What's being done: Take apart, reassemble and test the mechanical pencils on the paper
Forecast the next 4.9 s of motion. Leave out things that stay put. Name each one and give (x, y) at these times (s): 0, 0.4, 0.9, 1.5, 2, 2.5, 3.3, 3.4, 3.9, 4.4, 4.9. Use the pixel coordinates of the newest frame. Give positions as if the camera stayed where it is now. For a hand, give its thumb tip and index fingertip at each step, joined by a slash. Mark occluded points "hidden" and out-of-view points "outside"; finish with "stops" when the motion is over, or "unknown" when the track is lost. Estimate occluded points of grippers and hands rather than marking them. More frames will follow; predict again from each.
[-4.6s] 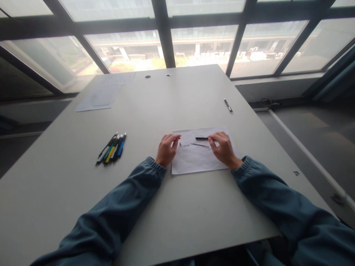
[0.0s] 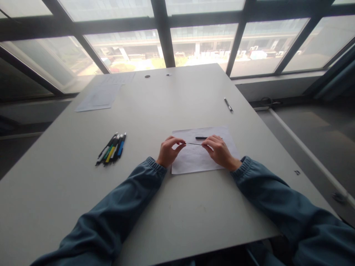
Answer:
black pen barrel: (206, 138) (206, 138) (206, 138) (206, 138) (209, 138) (213, 134) (210, 136) (208, 137) (203, 142) stops
thin pen refill: (195, 144) (195, 145) (196, 147) (195, 145) (193, 143) (185, 134) (190, 139) (189, 139) (188, 144) hidden hidden
small metal pen tip cone: (185, 143) (186, 145) (188, 147) (186, 146) (186, 144) (178, 137) (182, 140) (182, 141) (186, 144) stops
left hand: (186, 144)/(185, 143) (188, 146)/(187, 145) (190, 149)/(190, 147) (188, 146)/(188, 147) (186, 145)/(186, 146) (178, 138)/(178, 139) (182, 141)/(182, 141) (183, 142)/(183, 142) (186, 145)/(186, 145) (188, 147)/(189, 144) (188, 147)/(188, 144)
right hand: (203, 145)/(202, 148) (202, 145)/(201, 148) (201, 147)/(200, 150) (213, 134)/(210, 132) (208, 139)/(207, 139) (212, 134)/(210, 134) (210, 137)/(208, 137) (209, 138)/(207, 138) (205, 143)/(203, 144) (203, 145)/(201, 146) (203, 146)/(201, 146)

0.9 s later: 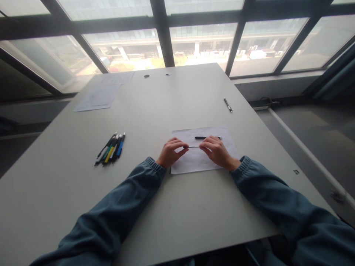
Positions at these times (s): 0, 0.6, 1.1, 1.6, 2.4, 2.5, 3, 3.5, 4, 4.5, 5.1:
black pen barrel: (207, 137) (207, 137) (208, 138) (212, 134) (209, 136) (208, 137) (203, 142) (201, 144) stops
thin pen refill: (195, 147) (194, 145) (193, 143) (184, 134) (189, 139) (189, 139) (187, 144) hidden hidden hidden hidden
small metal pen tip cone: (187, 147) (186, 145) (185, 144) (177, 137) (181, 140) (182, 141) (185, 144) stops
left hand: (189, 149)/(189, 147) (187, 146)/(187, 147) (185, 145)/(186, 146) (178, 138)/(177, 139) (181, 141)/(181, 141) (182, 141)/(183, 142) (186, 145)/(186, 145) (187, 147)/(188, 144) (187, 147)/(188, 143) (187, 146)/(187, 144) (188, 147)/(187, 146)
right hand: (201, 147)/(199, 150) (213, 134)/(210, 132) (208, 139)/(207, 139) (212, 133)/(210, 134) (209, 136)/(208, 137) (208, 138)/(206, 138) (204, 143)/(203, 144) (202, 145)/(201, 146) stops

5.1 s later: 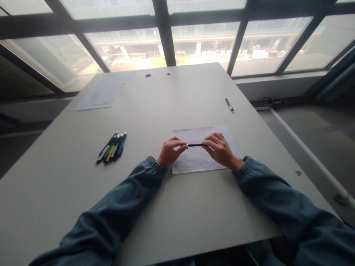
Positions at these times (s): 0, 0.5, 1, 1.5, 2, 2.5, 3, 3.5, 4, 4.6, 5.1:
left hand: (189, 147)/(188, 146) (189, 148)/(189, 145) (185, 143)/(184, 147) (188, 145)/(185, 150) (191, 149)/(189, 140) (187, 144)/(183, 152) (189, 146)/(188, 145) (185, 142)/(185, 151) (189, 146)/(186, 149) (189, 146)/(189, 146) (188, 146)/(188, 146)
right hand: (203, 146)/(202, 146) (202, 148)/(201, 148) (202, 147)/(202, 148) (202, 147)/(202, 148) (202, 147)/(202, 147) (202, 148)/(201, 147) (202, 147)/(202, 147) (202, 147)/(202, 147) (202, 147)/(202, 147) (202, 147)/(202, 146) (213, 133)/(210, 134)

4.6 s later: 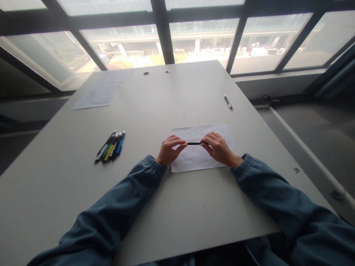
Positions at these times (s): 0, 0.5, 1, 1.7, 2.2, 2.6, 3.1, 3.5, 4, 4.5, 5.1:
black pen barrel: (201, 143) (201, 137) (216, 138) (220, 142) (216, 132) (213, 143) (209, 147) (209, 146) (209, 146) (211, 143) (207, 143)
small metal pen tip cone: (186, 143) (186, 143) (208, 150) (211, 153) (201, 133) (196, 144) (195, 148) (195, 148) (194, 148) (195, 144) hidden
white sheet of paper: (202, 149) (202, 149) (202, 149) (203, 148) (211, 150) (215, 154) stops
left hand: (188, 145)/(188, 144) (187, 144)/(187, 144) (176, 138)/(181, 135) (182, 144)/(185, 137) (191, 156)/(192, 141) (193, 162)/(196, 142) (194, 163)/(196, 143) (194, 163)/(196, 142) (194, 162)/(195, 142) (193, 163)/(195, 142) (190, 147)/(190, 145)
right hand: (201, 145)/(201, 144) (212, 131)/(209, 132) (228, 121)/(221, 128) (225, 123)/(221, 129) (230, 121)/(214, 127) (200, 142)/(199, 144) (197, 147)/(199, 149) (197, 147)/(199, 149) (196, 147)/(199, 149) (198, 143)/(201, 146) (201, 144)/(200, 144)

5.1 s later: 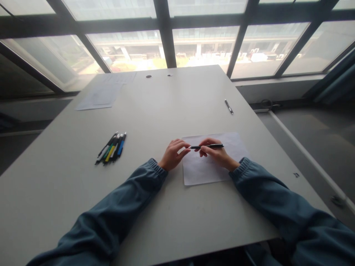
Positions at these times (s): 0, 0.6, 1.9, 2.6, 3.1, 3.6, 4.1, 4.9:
black pen barrel: (207, 146) (200, 139) (194, 137) (192, 138) (215, 116) (235, 105) (232, 106) (232, 105)
left hand: (191, 149)/(190, 148) (186, 144)/(185, 143) (179, 139)/(180, 136) (176, 138)/(178, 141) (179, 138)/(178, 133) (177, 138)/(178, 135) stops
right hand: (201, 147)/(200, 147) (216, 132)/(209, 137) (207, 138)/(206, 137) (210, 142)/(206, 144) (226, 124)/(224, 127) (240, 112)/(239, 114) (235, 114)/(235, 116) (234, 114)/(234, 116)

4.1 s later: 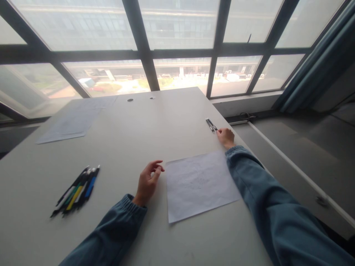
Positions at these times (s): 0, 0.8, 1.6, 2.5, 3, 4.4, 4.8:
right hand: (217, 131)/(218, 133) (216, 132)/(217, 133) (216, 131)/(216, 133) (216, 132)/(216, 133) (216, 131)/(216, 133) (224, 127)/(222, 129) (206, 165)/(200, 154)

